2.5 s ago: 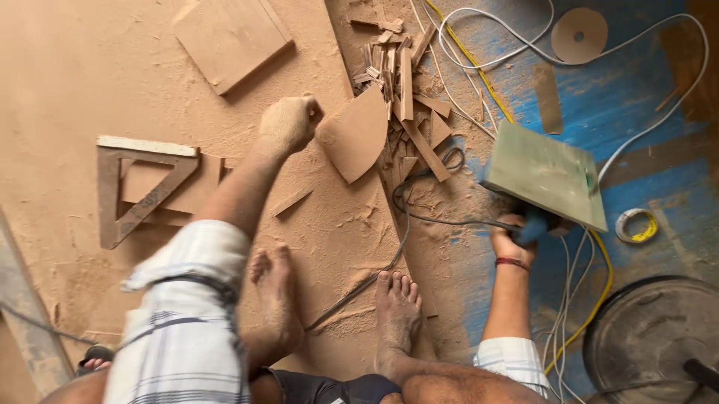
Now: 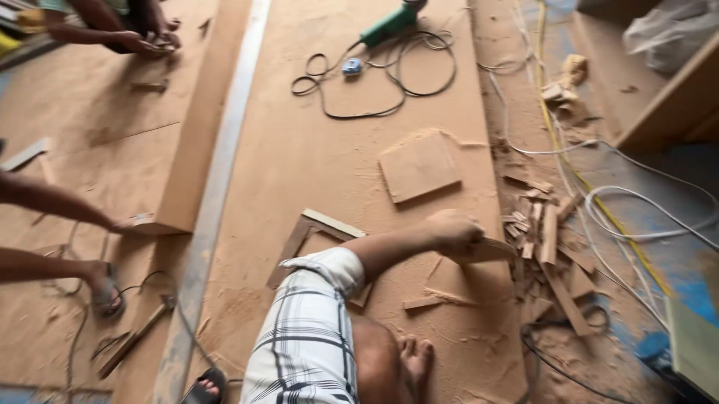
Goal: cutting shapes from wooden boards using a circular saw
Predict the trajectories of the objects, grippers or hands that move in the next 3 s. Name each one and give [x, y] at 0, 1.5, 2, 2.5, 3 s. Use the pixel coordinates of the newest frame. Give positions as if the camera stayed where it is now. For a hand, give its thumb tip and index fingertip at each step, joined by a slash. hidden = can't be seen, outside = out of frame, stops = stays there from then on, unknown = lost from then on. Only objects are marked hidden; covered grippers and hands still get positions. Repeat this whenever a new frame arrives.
small quarter-circle wooden piece: [486, 250] [342, 181] stops
triangular set square with white edge: [311, 238] [269, 284] [285, 367] [321, 370] [321, 370]
larger wooden piece with one rounded corner: [324, 246] [324, 246] [324, 246] [353, 293] [360, 287]
left hand: [484, 255]/[479, 248] [286, 297]/[267, 294] [315, 344]/[303, 359] [347, 305]/[348, 263] [314, 296]/[346, 248]

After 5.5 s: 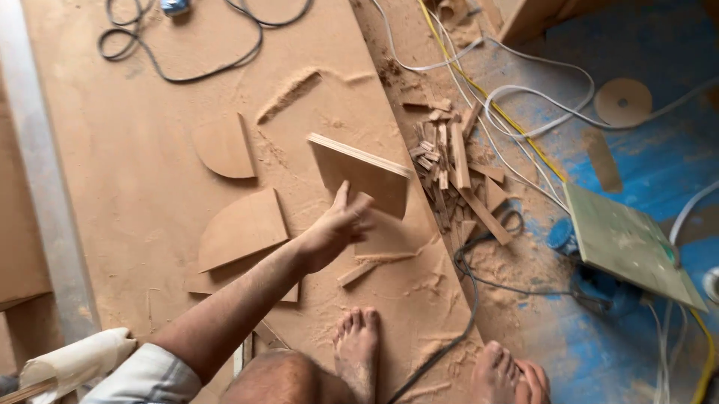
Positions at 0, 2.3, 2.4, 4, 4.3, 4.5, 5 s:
square wooden board with pencilled arc: [362, 176] [374, 156] [376, 158] [403, 168] stops
left hand: [352, 196]/[346, 186] [356, 193]/[330, 163] [358, 196]/[332, 165] [329, 165]/[330, 164] [343, 173]/[341, 171] [342, 176]/[340, 169] [347, 161]/[341, 170]

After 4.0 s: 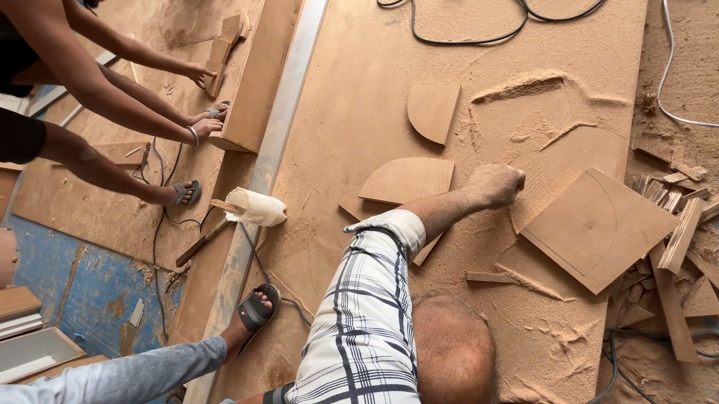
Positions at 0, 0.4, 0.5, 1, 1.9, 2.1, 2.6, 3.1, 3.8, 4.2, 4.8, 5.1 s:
square wooden board with pencilled arc: [599, 229] [599, 229] [599, 229] [599, 229] [607, 230] [607, 231] [606, 231] [625, 261] [616, 245] [613, 249] stops
left hand: [518, 184]/[518, 183] [527, 200]/[527, 197] [525, 202]/[527, 195] [550, 193]/[534, 198] [597, 202]/[570, 170] [595, 204]/[571, 171] [595, 204]/[571, 171] [601, 230]/[587, 197] [591, 214]/[573, 188] stops

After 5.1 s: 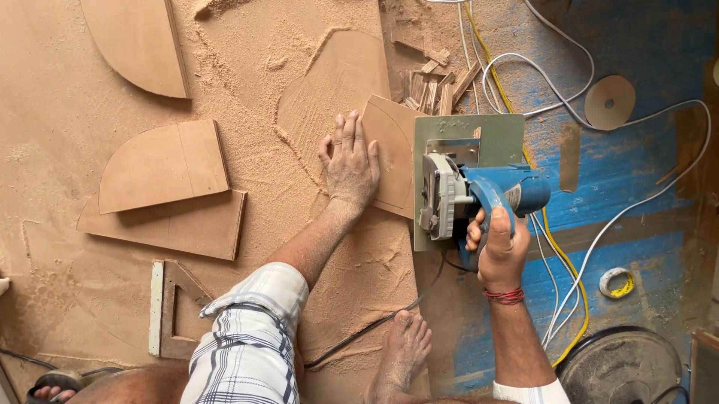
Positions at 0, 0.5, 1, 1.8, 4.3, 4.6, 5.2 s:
blue circular saw with green base plate: [475, 189] [474, 163] [471, 128] [496, 234] [479, 227] [462, 213] [452, 182]
left hand: [372, 145]/[354, 118] [371, 145]/[354, 117] [369, 147]/[351, 116] [361, 145]/[340, 123] unknown
right hand: [501, 208]/[479, 220] [495, 175]/[479, 190] [492, 130]/[480, 148] [535, 253]/[506, 251] [533, 241]/[513, 247] [505, 224]/[492, 238] [490, 197]/[476, 206]

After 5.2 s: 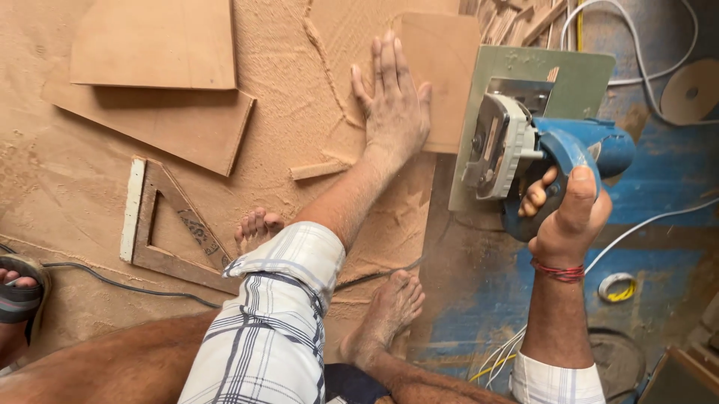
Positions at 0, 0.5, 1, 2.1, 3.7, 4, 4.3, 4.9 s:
blue circular saw with green base plate: [535, 140] [541, 115] [572, 37] [510, 182] [512, 187] [513, 184] [514, 183] [516, 167]
square wooden board with pencilled arc: [436, 83] [439, 80] [438, 82] hidden hidden hidden hidden [443, 127]
right hand: [587, 169]/[551, 176] [592, 147]/[557, 155] [650, 50]/[597, 77] [552, 224]/[518, 222] [574, 220]/[536, 226] [569, 216]/[536, 224] [569, 214]/[538, 223] [572, 200]/[538, 211]

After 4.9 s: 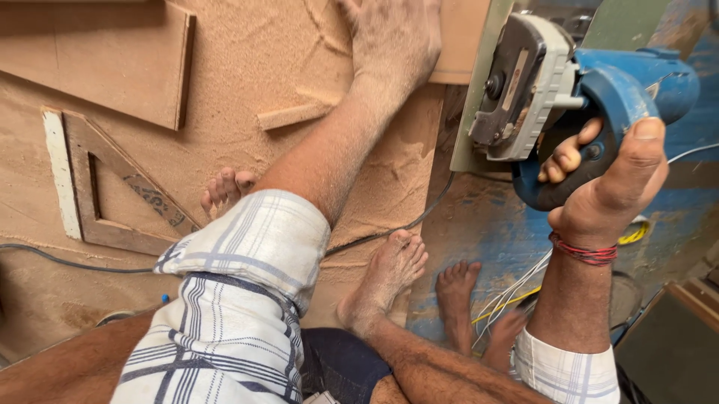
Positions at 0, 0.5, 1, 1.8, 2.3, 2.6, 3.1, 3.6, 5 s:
blue circular saw with green base plate: [567, 95] [581, 57] outside [589, 136] [579, 116] [576, 108] [584, 87] [593, 55] outside
square wooden board with pencilled arc: [458, 39] [456, 9] outside [450, 2] [453, 17] [455, 22] [458, 13] outside outside
left hand: [417, 23]/[414, 8] [431, 1]/outside outside outside outside outside outside outside outside
right hand: [647, 142]/[585, 153] [671, 101]/[600, 115] outside/[645, 30] [668, 182]/[602, 168] [630, 163]/[576, 161] [641, 153]/[583, 155] [650, 137]/[587, 141] [668, 98]/[602, 111] outside

